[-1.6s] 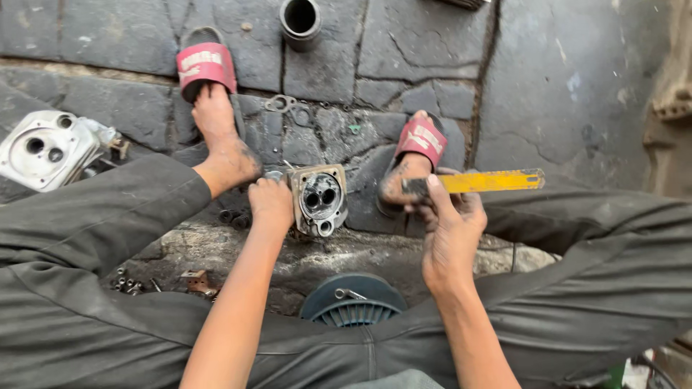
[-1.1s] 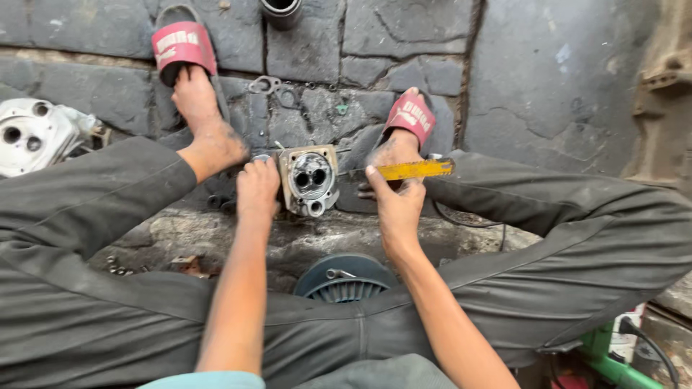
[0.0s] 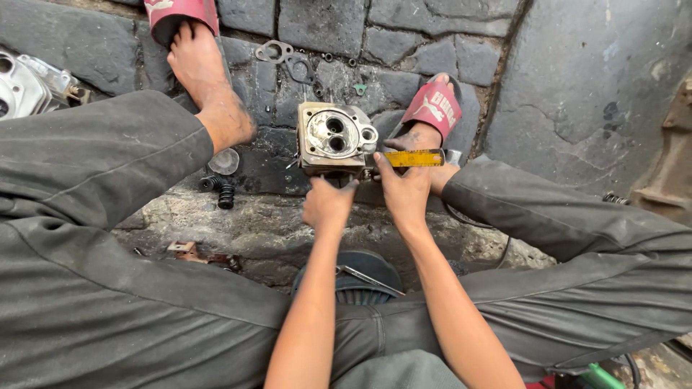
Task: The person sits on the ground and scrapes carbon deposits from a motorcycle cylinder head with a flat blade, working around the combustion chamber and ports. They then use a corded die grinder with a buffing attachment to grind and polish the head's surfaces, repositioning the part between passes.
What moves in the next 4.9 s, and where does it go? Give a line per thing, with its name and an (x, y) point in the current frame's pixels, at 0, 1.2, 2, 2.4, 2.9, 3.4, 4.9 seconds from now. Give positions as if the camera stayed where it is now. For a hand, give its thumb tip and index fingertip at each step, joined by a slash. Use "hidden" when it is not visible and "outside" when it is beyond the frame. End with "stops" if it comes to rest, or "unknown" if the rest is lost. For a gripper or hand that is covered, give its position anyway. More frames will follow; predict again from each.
motorcycle cylinder head with tan edges: (334, 138) (347, 143) stops
yellow flat hacksaw blade: (407, 159) (407, 134) (385, 148) (408, 134) (420, 139) (406, 127) hidden
left hand: (358, 184)/(317, 183) (299, 137)/(307, 136) (302, 134)/(307, 131) stops
right hand: (378, 154)/(388, 148) (372, 149)/(374, 143) (366, 149)/(369, 146) (376, 155)/(373, 149) (396, 145)/(402, 140) (386, 137)/(398, 141) (370, 145)/(371, 142)

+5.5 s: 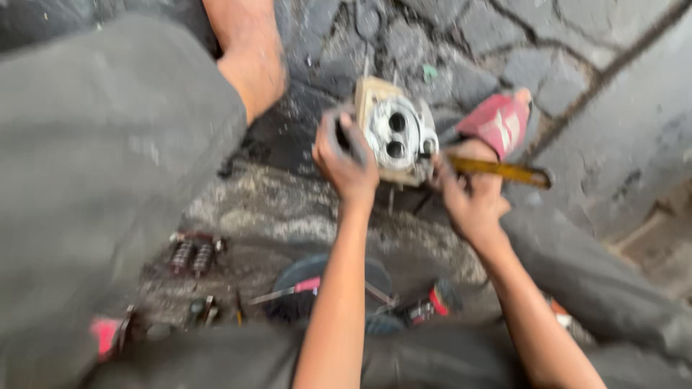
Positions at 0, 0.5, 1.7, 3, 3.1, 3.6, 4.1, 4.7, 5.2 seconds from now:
motorcycle cylinder head with tan edges: (395, 132) (383, 114) (363, 71) (390, 118) (390, 118) (390, 118) (390, 118) (394, 85) (362, 125)
yellow flat hacksaw blade: (492, 169) (499, 212) (430, 269) hidden hidden (401, 277) stops
corded drill with red wire cup brush: (409, 317) (409, 317) hidden hidden hidden outside (460, 347) (418, 300) (403, 298)
left hand: (343, 116)/(349, 111) (375, 108)/(352, 78) (342, 88)/(321, 109) outside outside outside (482, 361)/(464, 316) (379, 138)/(349, 122) (296, 124)/(293, 114)
right hand: (432, 152)/(435, 157) (443, 204)/(453, 206) (428, 269)/(432, 263) (439, 292)/(448, 277) (434, 292)/(444, 277) outside (451, 348)/(473, 309) (433, 332)/(414, 308) (419, 336)/(406, 319)

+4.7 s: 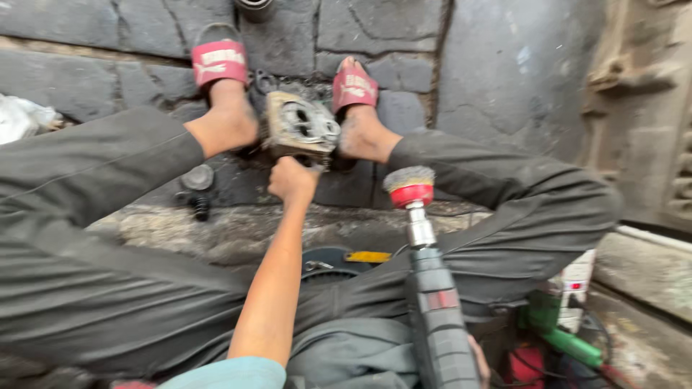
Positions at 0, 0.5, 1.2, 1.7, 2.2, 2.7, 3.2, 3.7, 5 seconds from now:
motorcycle cylinder head with tan edges: (299, 126) (305, 168) (294, 151) stops
corded drill with red wire cup brush: (435, 303) (423, 308) (438, 304) (413, 268) (350, 239) (336, 247) (339, 242) (326, 245) (350, 226)
left hand: (320, 171)/(296, 170) (262, 188)/(260, 184) (268, 149)/(258, 119) (366, 252)/(385, 210) (324, 225)/(322, 204) (312, 224)/(308, 208) (318, 220)/(316, 205) (312, 221)/(309, 205) (313, 226)/(316, 198)
right hand: (467, 330)/(444, 319) (460, 345)/(442, 334) (432, 387)/(467, 325) (435, 336)/(434, 312) (372, 270)/(378, 247) (363, 296)/(372, 248) (358, 292)/(373, 242) (334, 302)/(356, 236) (378, 232)/(372, 252)

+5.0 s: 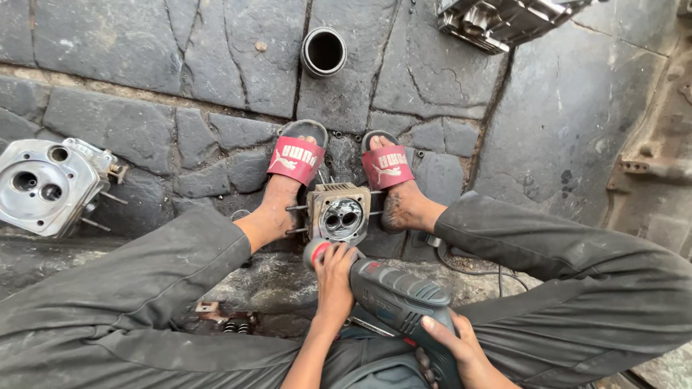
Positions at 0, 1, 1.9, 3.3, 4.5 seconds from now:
corded drill with red wire cup brush: (389, 290) (405, 289) (405, 274) (412, 253) (423, 239)
left hand: (346, 274)/(352, 248) (363, 265)/(367, 251) (353, 254)/(362, 234) (365, 226)/(371, 213) (376, 207)/(383, 197)
right hand: (427, 318)/(415, 327) (426, 345)/(430, 327) (438, 332)/(437, 327) (440, 305)/(440, 303) (445, 285)/(440, 279)

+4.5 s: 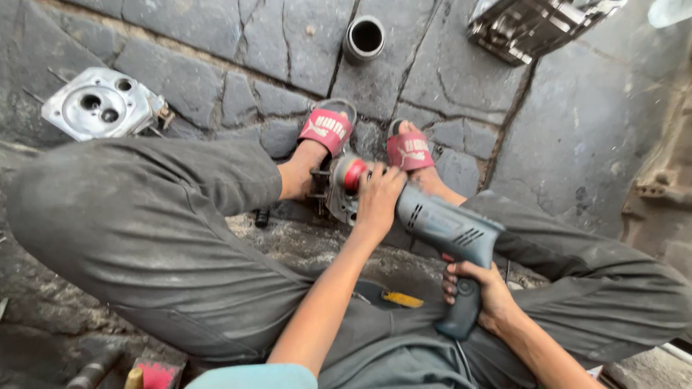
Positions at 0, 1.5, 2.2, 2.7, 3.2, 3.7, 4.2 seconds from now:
corded drill with red wire cup brush: (436, 224) (443, 216) (433, 238) (403, 255) (399, 255) (398, 255) (391, 253)
left hand: (394, 191)/(401, 181) (407, 183)/(418, 171) (388, 215)/(377, 185) (405, 208)/(402, 209) (395, 205)/(396, 208) (394, 205)/(393, 207) (381, 200)/(380, 202)
right hand: (454, 268)/(449, 264) (456, 265)/(454, 267) (449, 298)/(464, 260) (443, 318)/(436, 253) (440, 309)/(429, 249) (435, 307)/(426, 249) (431, 302)/(420, 245)

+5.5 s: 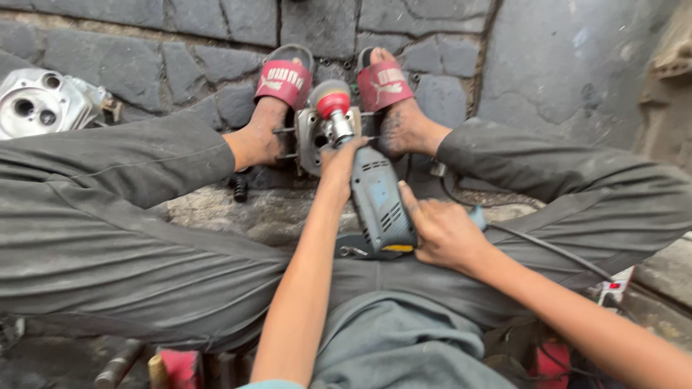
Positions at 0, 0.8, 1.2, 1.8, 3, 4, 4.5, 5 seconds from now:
corded drill with red wire cup brush: (376, 194) (380, 197) (372, 199) (370, 197) (391, 201) (386, 178) (364, 120) (395, 201)
left hand: (362, 140)/(359, 145) (368, 141)/(364, 144) (357, 145)/(353, 146) (357, 144)/(357, 150) (388, 148)/(385, 150) (382, 135)/(379, 136) (309, 100)/(313, 104) (380, 142)/(380, 137)
right hand: (421, 237)/(403, 181) (424, 239)/(407, 182) (420, 241)/(398, 185) (418, 242)/(397, 185) (428, 258)/(418, 192) (419, 193)/(410, 159) (356, 96)/(366, 77) (377, 134)/(381, 152)

